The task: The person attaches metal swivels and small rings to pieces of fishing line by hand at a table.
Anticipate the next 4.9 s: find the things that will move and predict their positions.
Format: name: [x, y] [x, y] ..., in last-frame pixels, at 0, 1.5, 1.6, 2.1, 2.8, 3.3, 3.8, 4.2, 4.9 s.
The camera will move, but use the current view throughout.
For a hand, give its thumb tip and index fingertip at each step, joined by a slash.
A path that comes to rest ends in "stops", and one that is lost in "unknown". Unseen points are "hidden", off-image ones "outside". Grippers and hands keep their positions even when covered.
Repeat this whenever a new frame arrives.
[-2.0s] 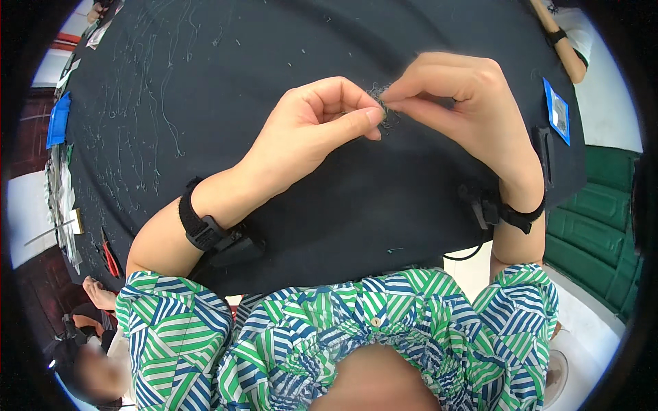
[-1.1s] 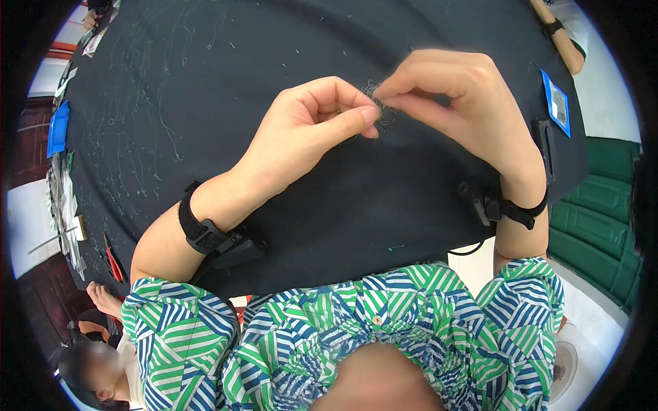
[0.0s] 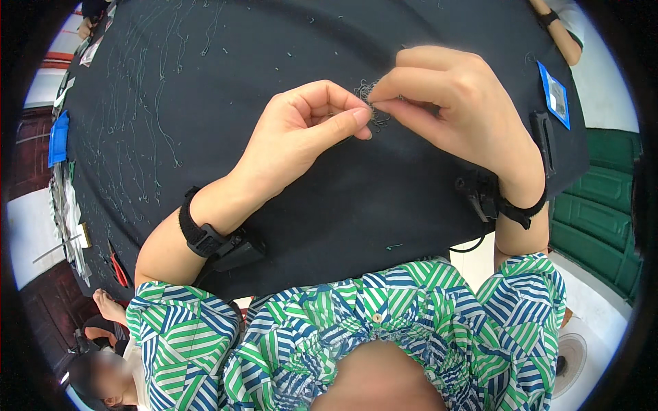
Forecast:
right hand: [394, 105]/[392, 96] [395, 118]/[408, 107] [395, 119]/[409, 107] [401, 127]/[398, 108] [381, 119]/[380, 106] [377, 126]/[377, 113] [379, 98]/[375, 102] [383, 94]/[386, 95] [382, 93]/[383, 94]

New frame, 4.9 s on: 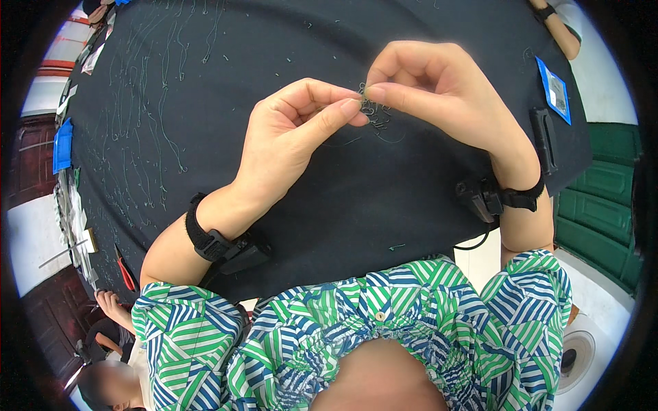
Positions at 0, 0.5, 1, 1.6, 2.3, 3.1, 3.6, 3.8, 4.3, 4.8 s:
green fishing line with small metal fitting: [363, 99] [364, 101] [352, 91] [324, 90] [341, 104] [338, 104] [339, 107] [332, 104] [314, 86] [316, 85]
left hand: [350, 105]/[357, 99] [351, 106]/[359, 98] [337, 95]/[341, 99] [315, 85]/[320, 92] [333, 105]/[334, 108] [329, 108]/[328, 113] [334, 111]/[323, 116] [329, 110]/[319, 113] [299, 88]/[302, 92] [299, 87]/[301, 96]
right hand: [377, 94]/[379, 95] [376, 101]/[384, 102] [379, 88]/[378, 77] [335, 99]/[346, 84] [363, 108]/[368, 97] [357, 107]/[365, 97] [364, 106]/[364, 99] [354, 102]/[349, 92] [335, 92]/[319, 92] [334, 85]/[331, 89]

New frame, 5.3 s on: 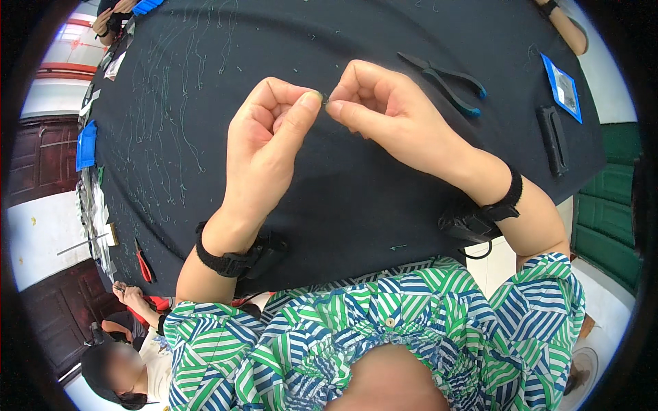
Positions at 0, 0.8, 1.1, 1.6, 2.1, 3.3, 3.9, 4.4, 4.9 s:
green fishing line with small metal fitting: [325, 101] [322, 96] [328, 95] [324, 96] [320, 102] [323, 97] [298, 86] [319, 93] [328, 90]
left hand: [314, 100]/[315, 103] [313, 101]/[305, 104] [320, 108]/[311, 111] [314, 99]/[305, 105] [314, 105]/[304, 108] [310, 100]/[302, 105] [283, 85]/[287, 93] [312, 100]/[312, 103] [311, 97]/[309, 102]
right hand: [336, 112]/[339, 114] [343, 97]/[347, 84] [347, 92]/[348, 81] [349, 101]/[355, 93] [342, 112]/[350, 102] [356, 106]/[362, 87] [343, 162]/[324, 131] [344, 110]/[331, 85] [352, 91]/[352, 90]

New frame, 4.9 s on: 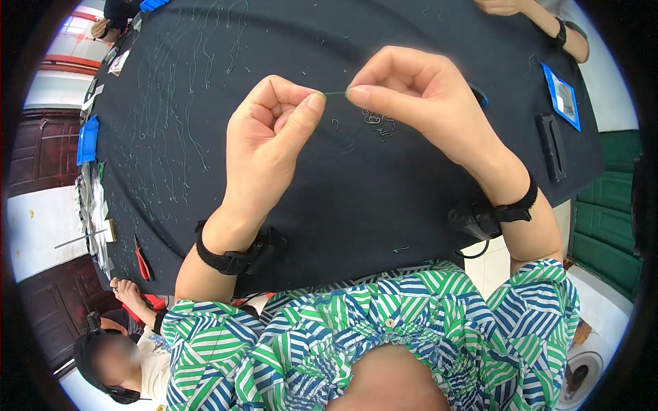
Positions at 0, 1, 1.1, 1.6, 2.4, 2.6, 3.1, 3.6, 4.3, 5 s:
green fishing line with small metal fitting: [335, 94] [349, 103] [349, 103] [348, 102] [355, 108] [356, 110] [347, 118] [350, 115] [344, 111] [324, 107]
left hand: [318, 100]/[316, 104] [345, 116]/[340, 116] [345, 116]/[341, 116] [348, 116]/[343, 116] [346, 115]/[341, 114] [346, 116]/[339, 119] [340, 118]/[333, 125] [340, 120]/[335, 125] [338, 118]/[332, 125] [314, 103]/[310, 105]
right hand: [358, 95]/[358, 94] [370, 106]/[371, 93] [369, 107]/[371, 93] [365, 110]/[373, 99] [382, 112]/[379, 99] [380, 113]/[378, 99] [368, 128]/[365, 99] [369, 114]/[374, 109] [359, 106]/[354, 108] [336, 122]/[338, 120]

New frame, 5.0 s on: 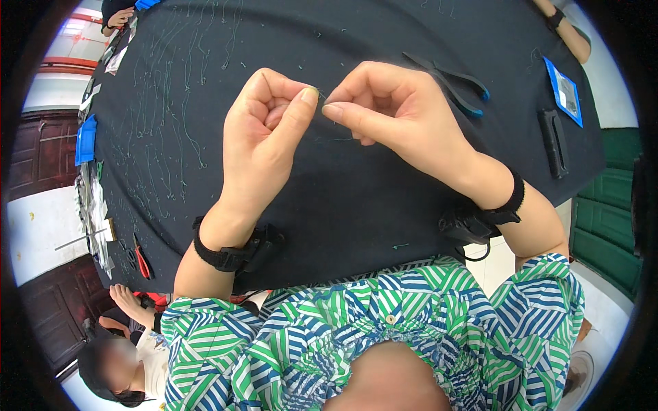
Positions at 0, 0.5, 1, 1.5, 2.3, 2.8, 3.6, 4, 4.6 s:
green fishing line with small metal fitting: [322, 99] [326, 97] [325, 98] [327, 97] [331, 95] [331, 97] [332, 94] [331, 98] [339, 99]
left hand: [312, 95]/[308, 98] [316, 94]/[309, 99] [316, 96]/[310, 101] [318, 96]/[309, 101] [321, 100]/[313, 103] [322, 101]/[316, 105] [321, 100]/[313, 104] [319, 99]/[311, 103] [334, 112]/[319, 115]
right hand: [335, 114]/[337, 112] [344, 109]/[350, 102] [343, 109]/[344, 107] [349, 109]/[354, 105] [346, 105]/[346, 103] [353, 107]/[352, 95] [354, 95]/[358, 83] [353, 107]/[356, 98] [352, 94]/[353, 87]

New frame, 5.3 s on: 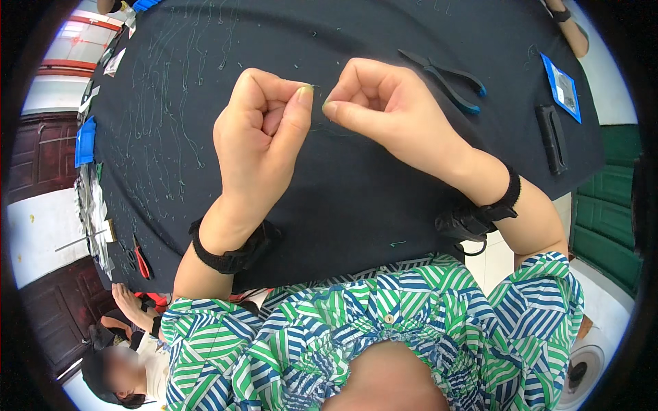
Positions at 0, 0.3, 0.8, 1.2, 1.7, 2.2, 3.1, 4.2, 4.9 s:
green fishing line with small metal fitting: [317, 95] [312, 97] [317, 87] [321, 90] [321, 90] [337, 91] [326, 98] [320, 92] [342, 129]
left hand: [307, 94]/[297, 99] [300, 89]/[297, 92] [305, 89]/[309, 92] [309, 90]/[307, 92] [315, 88]/[312, 92] [327, 105]/[323, 107] [316, 96]/[313, 92] [295, 116]/[294, 124] [322, 142]/[321, 137]
right hand: [333, 113]/[337, 114] [334, 130]/[340, 125] [336, 126]/[336, 94] [332, 106]/[326, 108] [341, 100]/[338, 93] [351, 85]/[354, 75] [340, 121]/[352, 109] [352, 74]/[349, 75] [368, 123]/[367, 117]

